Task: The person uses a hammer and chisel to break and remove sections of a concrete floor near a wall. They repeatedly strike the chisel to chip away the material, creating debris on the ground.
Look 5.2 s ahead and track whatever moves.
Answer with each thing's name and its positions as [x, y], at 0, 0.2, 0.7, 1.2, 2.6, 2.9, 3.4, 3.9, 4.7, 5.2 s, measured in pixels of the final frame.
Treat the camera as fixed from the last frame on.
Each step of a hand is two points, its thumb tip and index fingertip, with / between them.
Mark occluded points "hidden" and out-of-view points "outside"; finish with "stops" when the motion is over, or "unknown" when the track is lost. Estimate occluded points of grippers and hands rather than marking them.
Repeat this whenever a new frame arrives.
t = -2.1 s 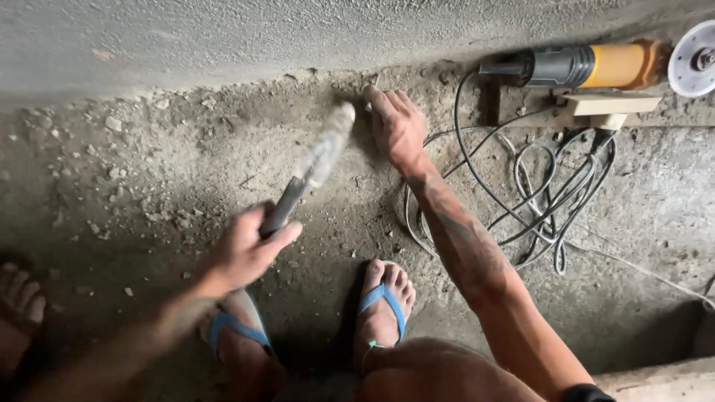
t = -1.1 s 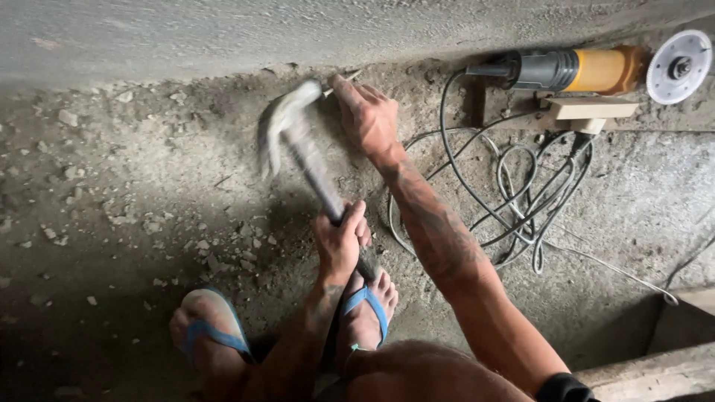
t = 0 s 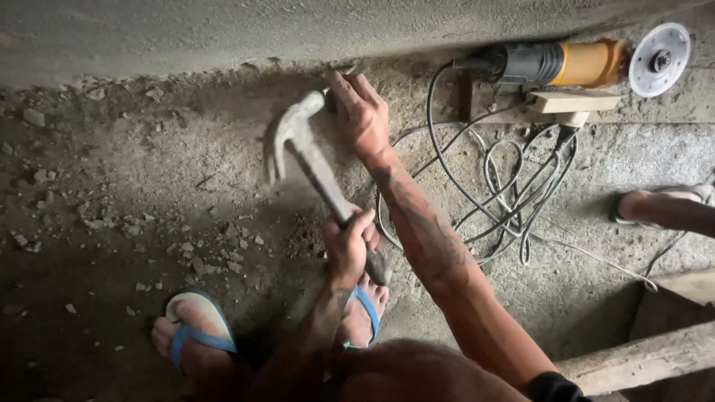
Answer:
claw hammer: [322, 179] [310, 188] [314, 171] [291, 190] [331, 166] [292, 168] [277, 182] [277, 184] [325, 189] [310, 187]
thin nail-like chisel: [338, 79] [336, 78] [337, 79] [335, 77] [341, 72] [369, 96] [328, 123] [292, 147] [370, 79] [368, 79]
left hand: [372, 211]/[362, 229] [371, 208]/[364, 224] [365, 202]/[355, 209] [362, 202]/[355, 214] [370, 204]/[355, 210] [342, 207]/[328, 220] [320, 209]/[312, 230] [320, 208]/[317, 230] [284, 200]/[294, 185] [272, 191]/[291, 168]
right hand: [342, 86]/[330, 68] [331, 88]/[329, 70] [333, 85]/[327, 67] [324, 83]/[325, 66] [347, 80]/[337, 63] [378, 90]/[368, 75] [355, 113]/[353, 107] [357, 125]/[349, 113] [365, 95]/[366, 85] [366, 100]/[365, 84]

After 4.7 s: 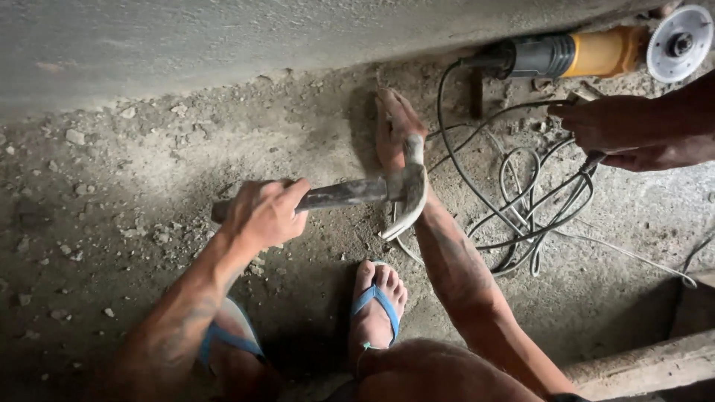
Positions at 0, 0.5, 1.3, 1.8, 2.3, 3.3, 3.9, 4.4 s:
claw hammer: [341, 194] [327, 192] [327, 195] [324, 177] [332, 190] [346, 159] [326, 143] [160, 233]
thin nail-like chisel: [381, 85] [379, 86] [378, 84] [378, 86] [381, 88] [428, 95] [433, 125] hidden
left hand: [302, 206]/[311, 191] [290, 198]/[308, 175] [286, 206]/[296, 193] [289, 186]/[303, 176] [292, 193]/[304, 185] [318, 175]/[322, 151] [312, 173]/[310, 152] [89, 286]/[100, 264]
right hand: [376, 101]/[377, 91] [378, 105]/[376, 91] [379, 109]/[379, 96] [379, 107]/[382, 92] [378, 110]/[378, 93] [428, 115]/[437, 95] [427, 120]/[429, 126] [251, 176]/[242, 184]

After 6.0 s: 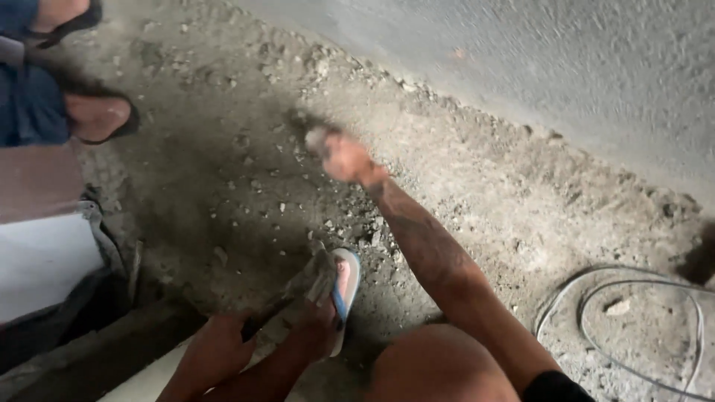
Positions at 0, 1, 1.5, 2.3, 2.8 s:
claw hammer: [279, 301] [377, 276] [311, 158] [311, 129] [310, 123]
thin nail-like chisel: hidden [493, 248] [470, 304] [465, 327] [473, 333]
left hand: [260, 336]/[259, 326] [352, 295]/[354, 281] [295, 163]/[290, 168] [301, 142]/[294, 149] [304, 141]/[294, 154]
right hand: [326, 116]/[330, 123] [478, 254]/[476, 275] [453, 311]/[453, 313] [455, 326]/[451, 331] [464, 327]/[461, 335]

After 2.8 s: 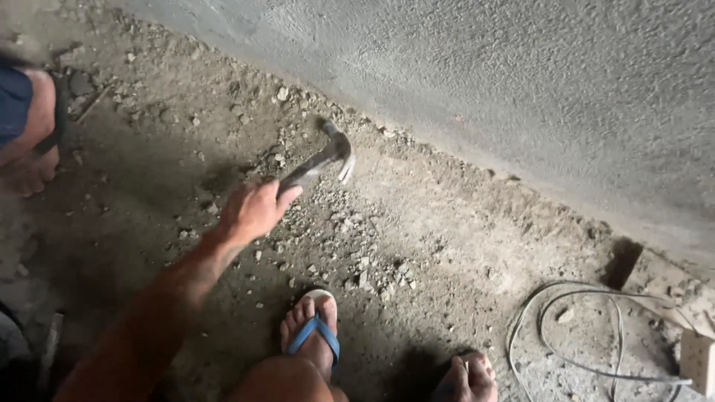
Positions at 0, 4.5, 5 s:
claw hammer: [302, 172] [298, 188] [299, 194]
left hand: [297, 191]/[282, 202] [308, 210]/[309, 223] [319, 216]/[309, 224]

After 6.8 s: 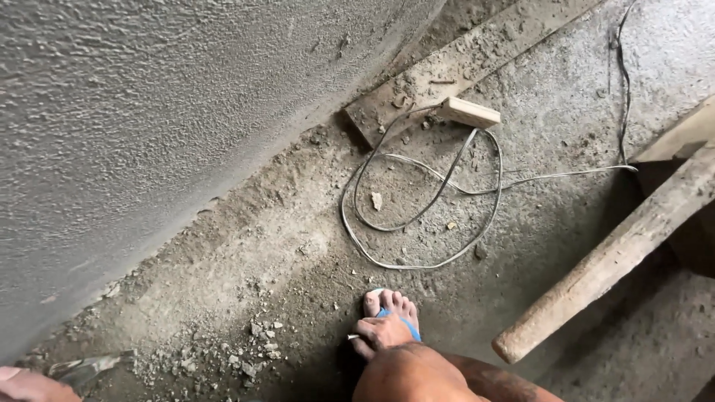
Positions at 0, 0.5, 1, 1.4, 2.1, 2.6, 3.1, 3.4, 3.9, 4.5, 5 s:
claw hammer: [84, 371] [128, 338] [183, 297] [238, 257] [331, 170] [327, 162] [332, 165] [317, 163] [313, 161] [312, 158] [318, 138]
thin nail-like chisel: [354, 336] [342, 330] [380, 133] [348, 117] [340, 123] [341, 123] [342, 123] hidden hidden hidden hidden
right hand: [350, 342]/[363, 334] [339, 333]/[360, 331] [376, 147]/[373, 150] [335, 118]/[334, 114] [338, 141]/[338, 140] [348, 129]/[347, 132] [336, 134]/[340, 138] [338, 136]/[344, 136] [349, 130]/[351, 142] [350, 127]/[347, 139] [365, 106]/[370, 97]

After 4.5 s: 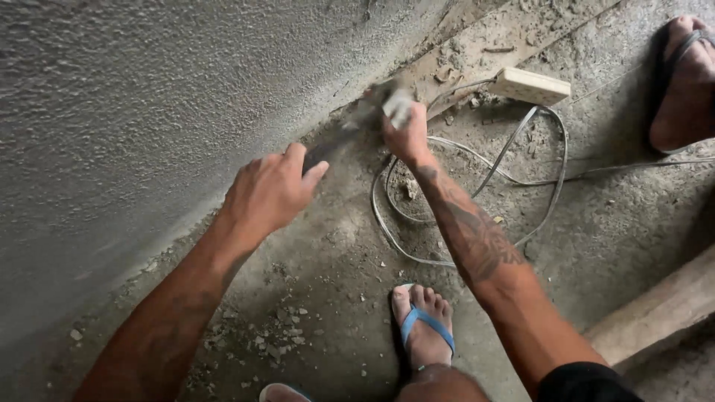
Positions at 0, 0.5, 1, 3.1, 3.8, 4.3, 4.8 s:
claw hammer: [335, 143] [341, 120] [346, 137] [375, 132] [372, 101] [363, 125] [356, 134]
dusty wooden plank: [508, 39] [508, 39] [525, 31] [528, 71] stops
left hand: [326, 174]/[298, 175] [322, 158]/[303, 163] [329, 168]/[304, 174] [371, 166]/[344, 170] [365, 148]/[337, 154] [351, 152]/[335, 158] [342, 159]/[325, 159]
right hand: [384, 105]/[381, 119] [400, 80]/[406, 68] [392, 79]/[394, 64] [398, 92]/[399, 95] [401, 81]/[407, 97] [399, 99]/[395, 90] [405, 89]/[401, 93]

